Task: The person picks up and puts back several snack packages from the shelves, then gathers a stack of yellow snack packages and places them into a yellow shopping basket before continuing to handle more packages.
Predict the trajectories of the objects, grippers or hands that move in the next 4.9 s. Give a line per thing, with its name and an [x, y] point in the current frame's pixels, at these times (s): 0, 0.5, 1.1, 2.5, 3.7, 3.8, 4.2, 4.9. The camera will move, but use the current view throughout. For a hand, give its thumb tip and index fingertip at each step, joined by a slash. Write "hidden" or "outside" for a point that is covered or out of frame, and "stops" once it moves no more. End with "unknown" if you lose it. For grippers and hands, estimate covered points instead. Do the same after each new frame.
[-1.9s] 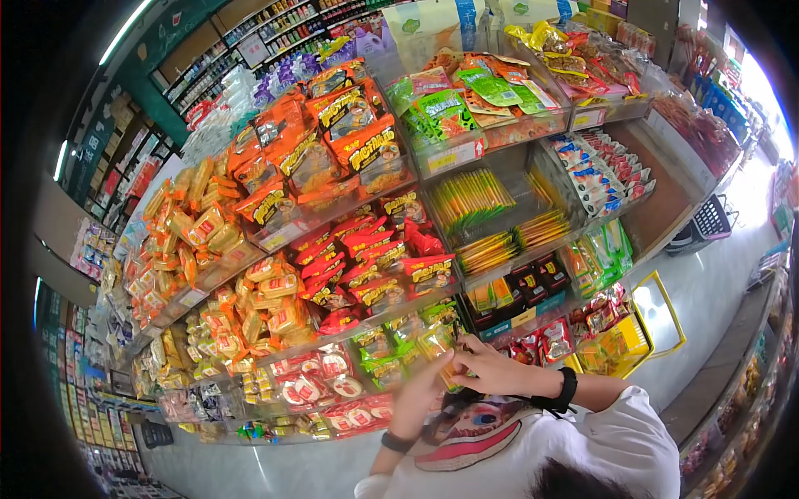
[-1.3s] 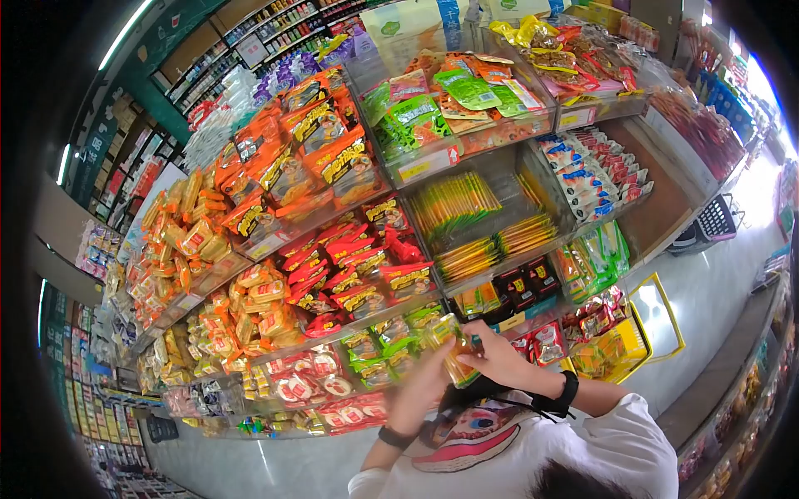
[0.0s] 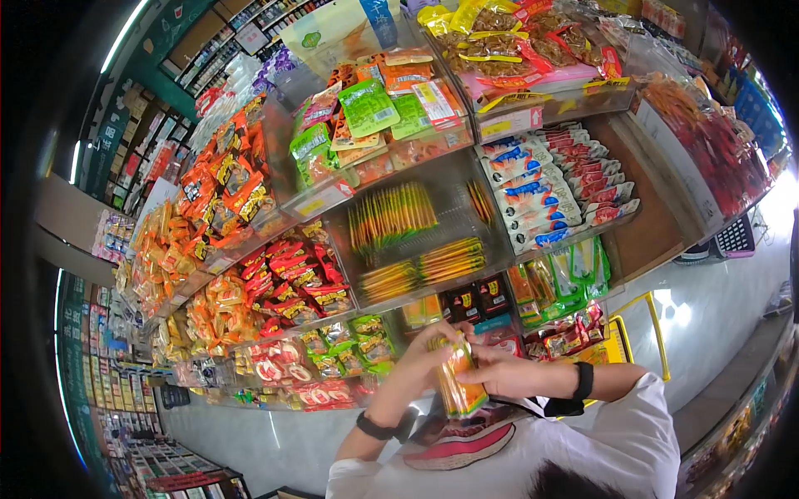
stack of yellow-green snack packets: [457, 377] [486, 365] [529, 277] [412, 203] [427, 208] [429, 206] stops
left hand: [452, 351]/[458, 340] [459, 333]/[467, 301] [451, 227]/[441, 215] [423, 225]/[408, 181] [421, 240]/[421, 183] [420, 240]/[419, 184] [429, 240]/[419, 180] [430, 237]/[430, 182]
right hand: [459, 375]/[440, 356] [489, 372]/[466, 346] [527, 279]/[517, 257] [415, 200]/[420, 198] [427, 198]/[430, 187] [431, 200]/[427, 190] [433, 201]/[429, 186] [439, 197]/[434, 191]

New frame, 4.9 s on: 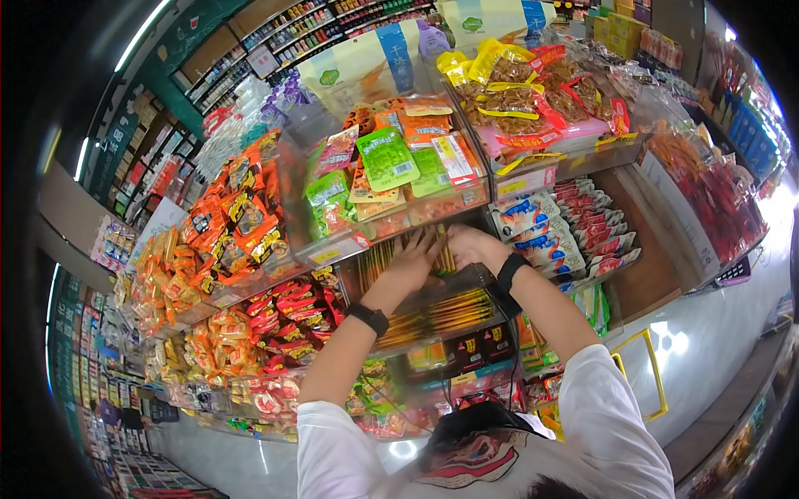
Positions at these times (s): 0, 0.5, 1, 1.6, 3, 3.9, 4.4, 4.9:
yellow-green snack packet: [419, 358] [419, 358] [419, 358] [419, 358] [419, 358] [425, 354] [411, 384] [396, 415]
left hand: [439, 287]/[441, 233] [445, 285]/[438, 232] [444, 289]/[434, 230] [422, 292]/[430, 242] [418, 417]/[410, 399] [426, 356]/[408, 348] [410, 392]/[414, 385] [401, 427]/[395, 407]
right hand: [449, 248]/[444, 241] [452, 252]/[450, 239] [455, 251]/[451, 239] [453, 278]/[443, 263] [507, 371]/[496, 364] [460, 359]/[457, 347] [458, 369]/[453, 366] [442, 349]/[416, 353]

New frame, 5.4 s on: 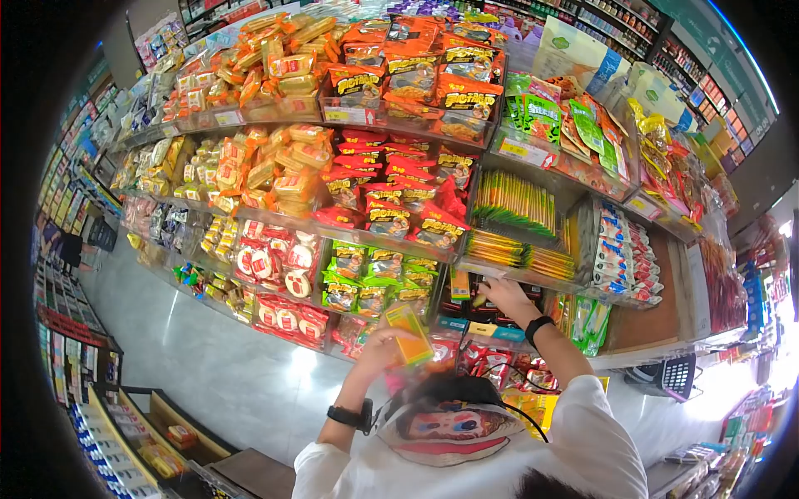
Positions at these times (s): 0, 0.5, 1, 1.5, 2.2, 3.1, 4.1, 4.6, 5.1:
yellow-green snack packet: [408, 334] [429, 336] [404, 340] [357, 348] [429, 327] [554, 298] [603, 300] [568, 221] [546, 208]
yellow-green snack packet: [481, 294] [461, 327] [404, 340] [357, 348] [429, 327] [555, 298] [604, 300] hidden hidden
yellow-green snack packet: [459, 283] [459, 283] [459, 283] [457, 279] [472, 320] [553, 298] [603, 300] hidden hidden
left hand: [400, 344]/[414, 335] [423, 336]/[430, 321] [403, 329]/[381, 291] [349, 343]/[330, 318] [420, 314]/[424, 284] [567, 287]/[564, 272] [562, 217]/[561, 219] [540, 197]/[554, 209] [558, 206]/[564, 191]
right hand: [493, 294]/[484, 286] [463, 331]/[462, 320] [455, 307]/[459, 307] [448, 291]/[461, 277] [484, 334]/[479, 323] [553, 305]/[562, 289] [606, 303]/[612, 294] [569, 226]/[580, 220] [546, 207]/[549, 197]

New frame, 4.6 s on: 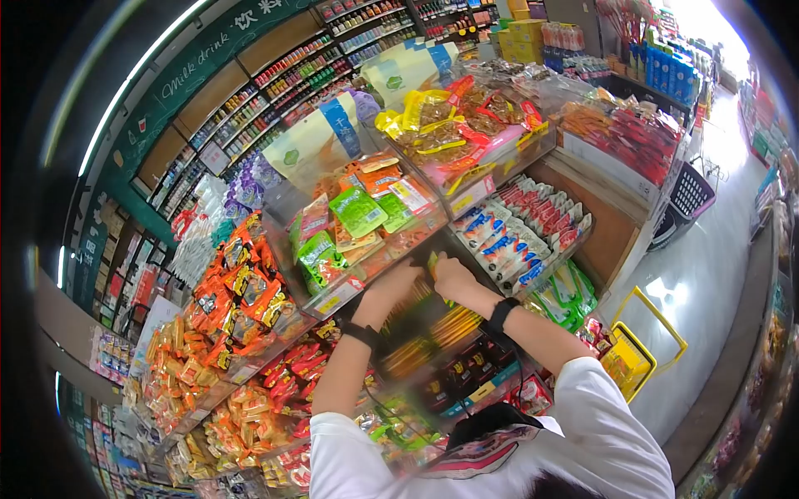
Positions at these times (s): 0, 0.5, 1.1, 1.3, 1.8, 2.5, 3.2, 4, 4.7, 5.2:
yellow-green snack packet: [438, 274] [416, 282] [424, 282] [429, 282] [429, 282] hidden hidden hidden hidden hidden
left hand: [401, 283]/[422, 276] [410, 285]/[408, 261] [435, 304]/[412, 257] [437, 304]/[415, 256] [434, 305]/[421, 264] [416, 320]/[392, 276] [405, 328]/[385, 282] [391, 336]/[372, 289] [386, 334]/[363, 296] [393, 342]/[381, 305]
right hand: [439, 282]/[444, 263] [416, 280]/[415, 264] [418, 274]/[416, 267] [424, 274]/[425, 277] [425, 279]/[423, 277] [427, 274]/[424, 277] [424, 275]/[421, 276] [426, 274]/[428, 266] stops

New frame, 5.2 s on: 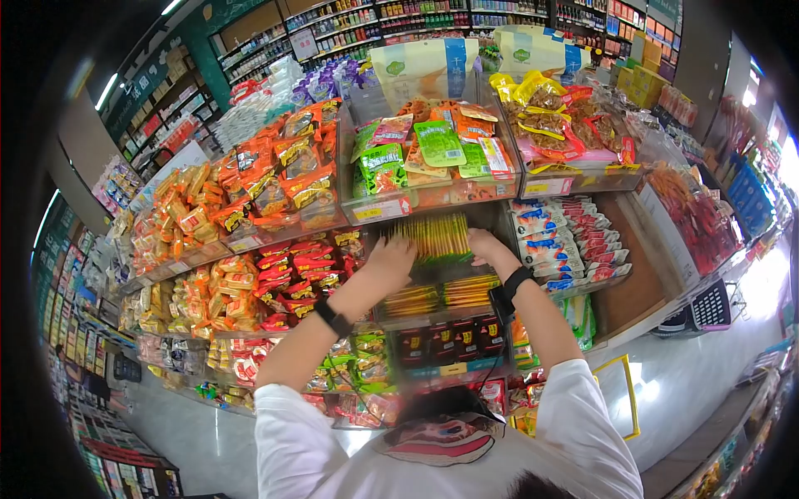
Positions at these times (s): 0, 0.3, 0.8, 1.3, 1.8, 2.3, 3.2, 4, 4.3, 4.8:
yellow-green snack packet: hidden hidden hidden hidden [537, 333] [541, 318] [498, 378] [425, 413] [451, 432] [406, 470]
left hand: [407, 281]/[414, 241] [386, 367]/[388, 321] [302, 423]/[295, 404] [347, 398]/[344, 384] [420, 374]/[429, 369] [454, 375]/[457, 370] [486, 381]/[486, 378] [411, 409]/[412, 400] [437, 423]/[440, 411] [398, 456]/[401, 446]
right hand: [468, 236]/[469, 231] [470, 238]/[475, 233] [488, 250]/[490, 244] [576, 379]/[570, 368] [564, 375]/[562, 371] [529, 334]/[532, 332] [516, 384]/[515, 385] [533, 360]/[539, 359] [479, 451]/[480, 447] [475, 482]/[477, 476]

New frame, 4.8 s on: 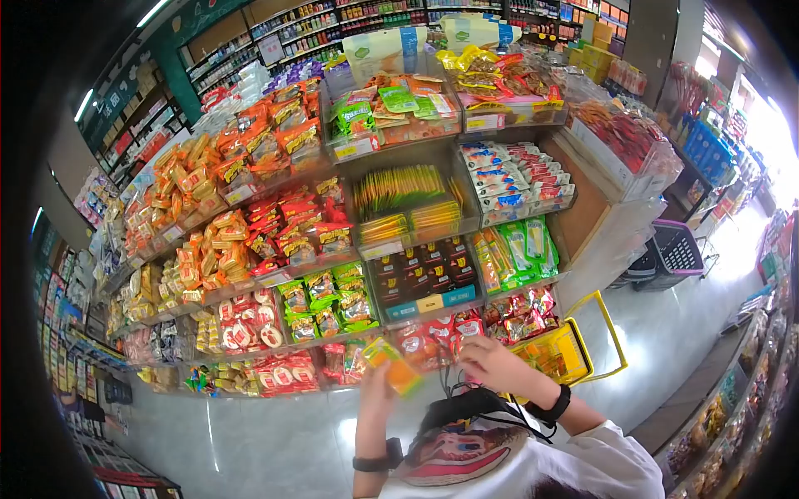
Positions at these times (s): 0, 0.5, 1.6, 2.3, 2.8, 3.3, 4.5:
yellow-green snack packet: [393, 368] [348, 393] [434, 288] [452, 253] [436, 263] [440, 258] [399, 286]
yellow-green snack packet: hidden hidden hidden [514, 225] [499, 247] [489, 250] [400, 285]
left hand: [385, 363]/[387, 356] [340, 385]/[344, 375] [425, 291]/[427, 287] [452, 263]/[453, 260] [437, 272]/[439, 273] [439, 262]/[445, 265] [397, 287]/[396, 284]
right hand: [462, 366]/[463, 359] [500, 302]/[501, 299] [504, 263]/[509, 264] [475, 260]/[473, 263] [486, 264]/[491, 263] [494, 255]/[504, 255] [480, 263]/[490, 264]

